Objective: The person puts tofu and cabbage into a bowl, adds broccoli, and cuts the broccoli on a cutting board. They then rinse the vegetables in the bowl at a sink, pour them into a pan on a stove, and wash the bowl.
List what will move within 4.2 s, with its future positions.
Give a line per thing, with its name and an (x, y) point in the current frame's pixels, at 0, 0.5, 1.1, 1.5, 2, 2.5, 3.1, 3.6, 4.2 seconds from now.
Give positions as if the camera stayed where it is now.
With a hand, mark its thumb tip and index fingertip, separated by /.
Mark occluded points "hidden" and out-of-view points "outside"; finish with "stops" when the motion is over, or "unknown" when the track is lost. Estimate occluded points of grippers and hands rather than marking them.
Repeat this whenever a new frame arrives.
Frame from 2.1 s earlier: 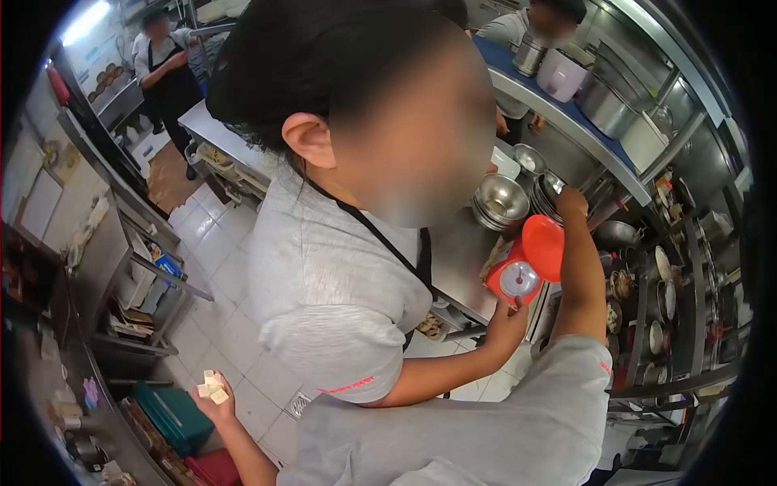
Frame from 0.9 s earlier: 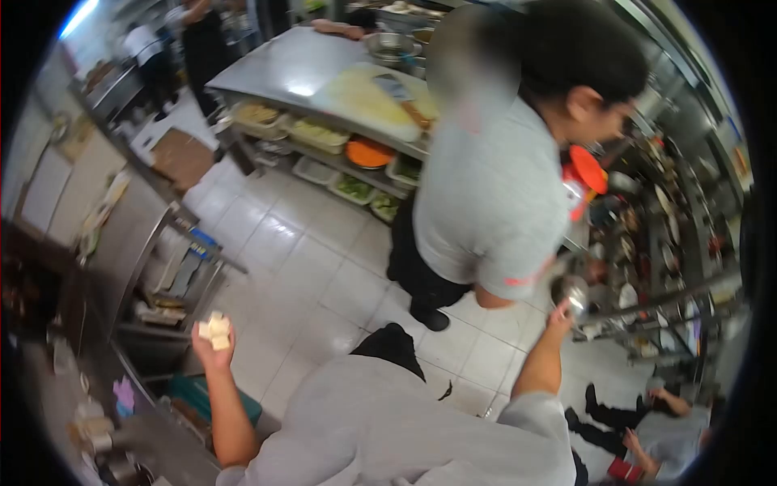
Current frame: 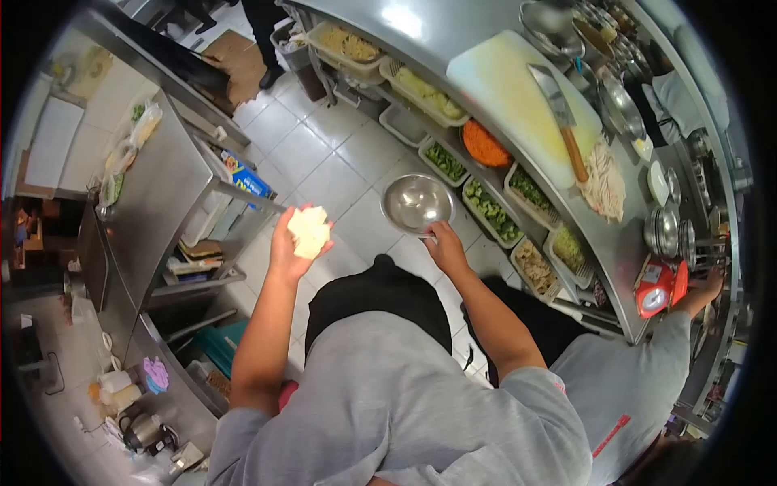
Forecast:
steel mixing bowl: (418, 204) (413, 42) (332, 137) (365, 153) (365, 168) (385, 150) (412, 143) (401, 158) (408, 184)
white tofu cubes: (308, 231) (274, 183) (332, 128) (363, 153) (361, 168) (382, 152) (391, 157) (399, 162) hidden
handful of cabbage leaves: hidden hidden hidden hidden (459, 103) (472, 97) (416, 146) (405, 159) (407, 186)
left hand: (290, 208)/(310, 206) (259, 167)/(277, 167) (335, 126)/(335, 122) (346, 148)/(354, 153) (345, 166)/(346, 170) (368, 149)/(370, 154) (396, 139)/(397, 145) (383, 156)/(386, 158) (391, 176)/(395, 180)
right hand: (426, 237)/(429, 230) (448, 62)/(429, 57) (351, 160)/(349, 148) (387, 158)/(384, 143) (447, 93)/(452, 82) (465, 91)/(473, 85) (414, 117)/(423, 118) (466, 108)/(470, 103) (424, 184)/(423, 170)

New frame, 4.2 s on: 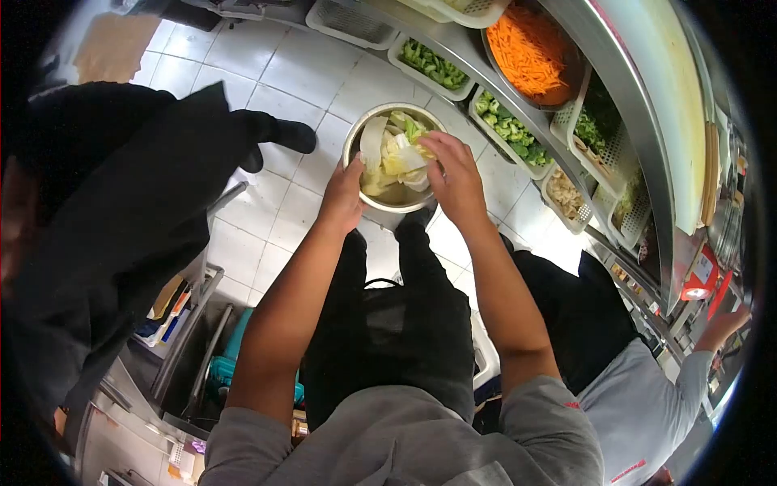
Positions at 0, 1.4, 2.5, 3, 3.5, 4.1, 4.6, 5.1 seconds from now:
steel mixing bowl: (397, 157) (417, 195) (414, 196) (414, 199) (417, 203) (421, 211) (412, 210) (441, 232)
handful of cabbage leaves: (393, 153) (414, 195) (413, 195) (412, 198) (413, 202) (417, 208) (410, 208) (437, 223)
light green broccoli floret: hidden hidden hidden hidden (525, 190) (508, 195) (495, 191) (532, 236)
dark green broccoli floret: hidden hidden (537, 147) (531, 178) (524, 207) (514, 215) (497, 210) (526, 258)
left hand: (360, 155)/(368, 150) (393, 199)/(393, 193) (389, 204)/(390, 195) (387, 206)/(389, 198) (391, 209)/(393, 200) (392, 217)/(395, 207) (384, 219)/(387, 209) (411, 231)/(413, 217)
right hand: (432, 165)/(426, 140) (497, 125)/(507, 113) (535, 131)/(530, 129) (502, 133)/(511, 126) (529, 194)/(527, 194) (519, 197)/(502, 184) (501, 194)/(490, 182) (541, 244)/(528, 224)

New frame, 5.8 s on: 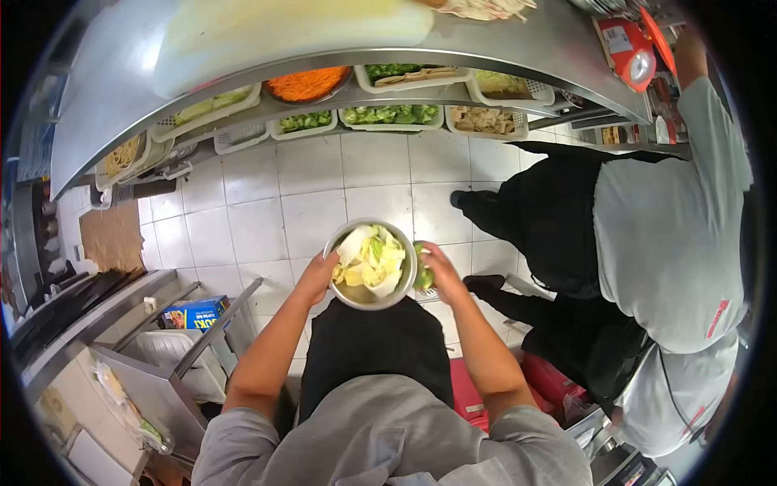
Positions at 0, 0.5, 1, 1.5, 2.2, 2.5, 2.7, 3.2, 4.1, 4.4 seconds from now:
steel mixing bowl: (370, 264) (436, 242) (422, 241) (425, 238) (433, 258) (458, 303) (483, 329) (548, 328) (644, 215) (668, 173)
handful of cabbage leaves: (370, 259) (434, 239) (422, 239) (426, 236) (433, 256) (459, 302) (483, 328) (549, 328) (644, 213) (668, 173)
dark green broccoli floret: (422, 278) (455, 281) hidden hidden (422, 308) (427, 341) (442, 356) (512, 346) (628, 232) (659, 193)
green broccoli floret: hidden hidden hidden hidden (409, 146) (429, 203) (458, 240) (546, 301) (663, 187) (689, 157)
left hand: (338, 253)/(345, 250) (412, 191)/(410, 195) (433, 110)/(434, 108) (405, 109)/(411, 101) (406, 141)/(412, 141) (437, 182)/(436, 199) (482, 231)/(467, 241) (559, 293)/(549, 300) (669, 173)/(665, 182) (694, 152)/(691, 149)
right hand: (421, 257)/(418, 246) (451, 262)/(452, 246) (424, 273)/(429, 263) (423, 271)/(427, 262) (430, 289)/(435, 277) (444, 324)/(448, 312) (465, 344)/(469, 334) (530, 342)/(528, 336) (640, 228)/(635, 226) (668, 191)/(664, 192)

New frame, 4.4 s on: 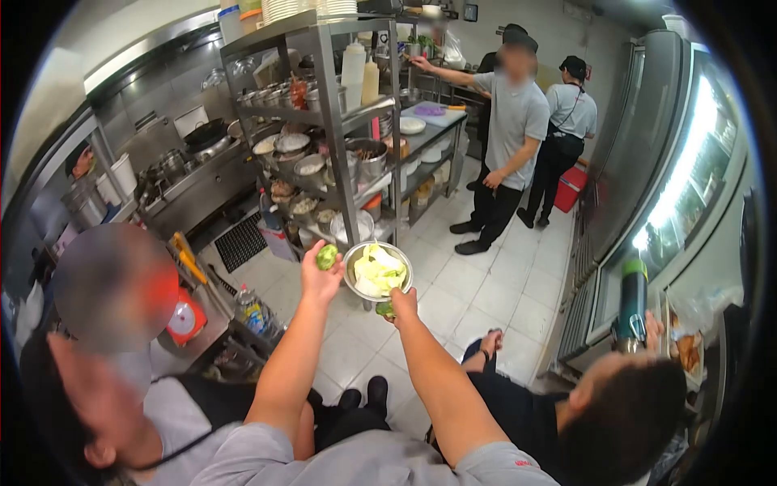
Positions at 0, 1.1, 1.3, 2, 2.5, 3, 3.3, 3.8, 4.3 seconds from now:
steel mixing bowl: (378, 271) (486, 242) (470, 199) (477, 148) (441, 114) (411, 102) stops
handful of cabbage leaves: (378, 271) (486, 242) (469, 198) (477, 148) (441, 113) (411, 101) stops
light green broccoli floret: hidden hidden hidden hidden (470, 142) (452, 100) (432, 99) stops
dark green broccoli floret: (386, 309) (490, 270) (481, 220) (489, 169) (470, 146) (454, 103) (436, 104) stops
green broccoli floret: (327, 256) (440, 213) (443, 201) (466, 154) (443, 121) (419, 107) (417, 109) (443, 98) (446, 102)
left hand: (315, 247)/(323, 241) (445, 203)/(446, 211) (448, 189)/(447, 198) (468, 146)/(470, 153) (440, 114)/(441, 118) (414, 102)/(415, 105) (412, 104)/(412, 107) (443, 98)/(440, 98) (447, 104)/(445, 101)
right hand: (391, 291)/(400, 288) (492, 254)/(491, 257) (480, 205)/(480, 206) (490, 154)/(490, 159) (471, 135)/(468, 138) (453, 95)/(451, 97) (434, 99)/(430, 96) (448, 98)/(441, 94) (463, 96)/(458, 95)

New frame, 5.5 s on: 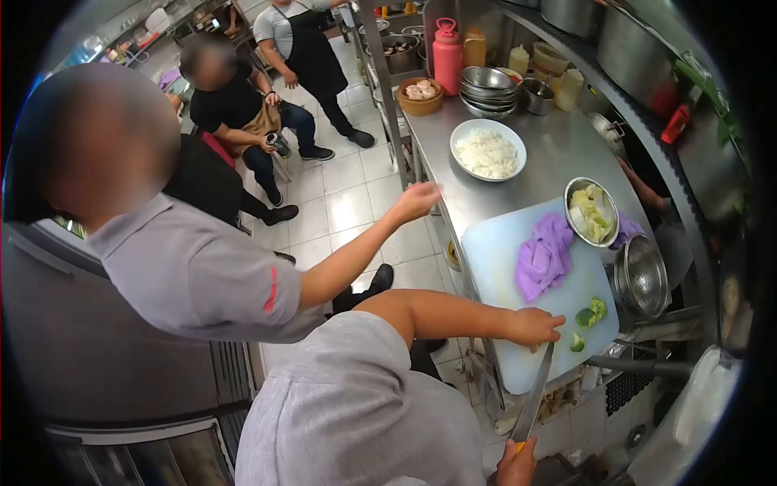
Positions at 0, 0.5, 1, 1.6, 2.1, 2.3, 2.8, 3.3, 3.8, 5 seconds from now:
dark green broccoli floret: (586, 317) (586, 317) (586, 317) (586, 317) (586, 317) (586, 317) (586, 317) (586, 317) (586, 317) (559, 350)
small broccoli floret: (577, 343) (577, 343) (577, 343) (577, 343) (577, 343) (577, 343) (579, 341) (572, 336) (564, 332) hidden
green broccoli floret: hidden (543, 342) (549, 340) (554, 335) (612, 237) (607, 230) (606, 234) (606, 234) (606, 234) hidden
orange-handled kitchen knife: (532, 407) (526, 420) (519, 402) (522, 401) (520, 442) (513, 444) (516, 438) (528, 414) (527, 407) (532, 414)
left hand: (531, 351)/(549, 339) (535, 344)/(546, 338) (542, 337)/(551, 333) (543, 335)/(558, 328) (604, 246)/(613, 234) (603, 228)/(610, 212) (576, 347)/(588, 345) (553, 356)/(564, 351) (562, 337)/(573, 331) (551, 358)/(568, 352)
right hand: (518, 444)/(512, 447) (502, 449)/(509, 451) (494, 444)/(505, 448) (504, 445)/(511, 449) (495, 465)/(494, 468) (488, 468)/(488, 471) (498, 461)/(498, 465) (507, 446)/(513, 451) (511, 436)/(512, 441) (514, 443)/(517, 447)

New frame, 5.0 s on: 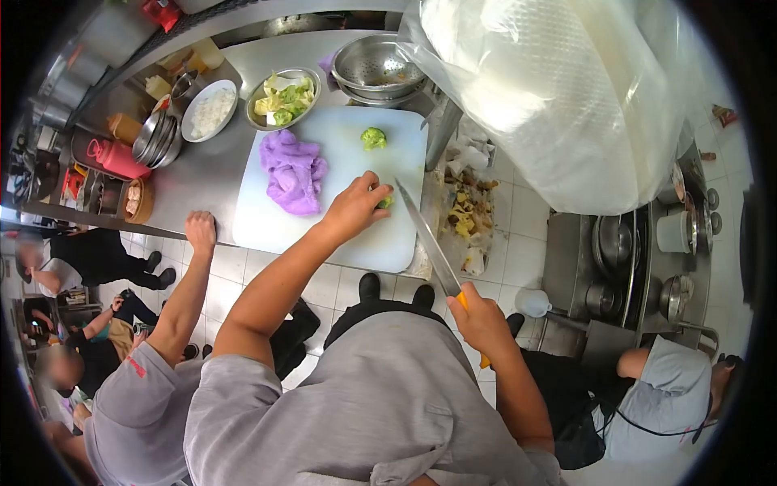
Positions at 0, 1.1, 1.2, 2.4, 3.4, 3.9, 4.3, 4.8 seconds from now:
light green broccoli floret: (374, 139) (374, 139) (374, 139) (374, 139) (386, 198) (388, 199) (372, 192) (372, 181)
dark green broccoli floret: (385, 200) (364, 190) (364, 189) hidden hidden hidden hidden hidden
orange-handled kitchen knife: (438, 261) (415, 254) (414, 254) (447, 279) (438, 268) (426, 258) (432, 256) (422, 247)
left hand: (385, 215)/(388, 194) (358, 196)/(358, 184) (358, 195)/(357, 184) (297, 100)/(290, 83) (386, 209)/(391, 188) (388, 212)/(391, 190) (366, 203)/(367, 192) (365, 193)/(366, 183)
right hand: (451, 301)/(463, 296) (437, 300)/(452, 293) (437, 299)/(451, 292) (458, 319)/(466, 320) (451, 309)/(463, 305) (439, 301)/(452, 298) (446, 299)/(459, 296) (444, 296)/(459, 291)

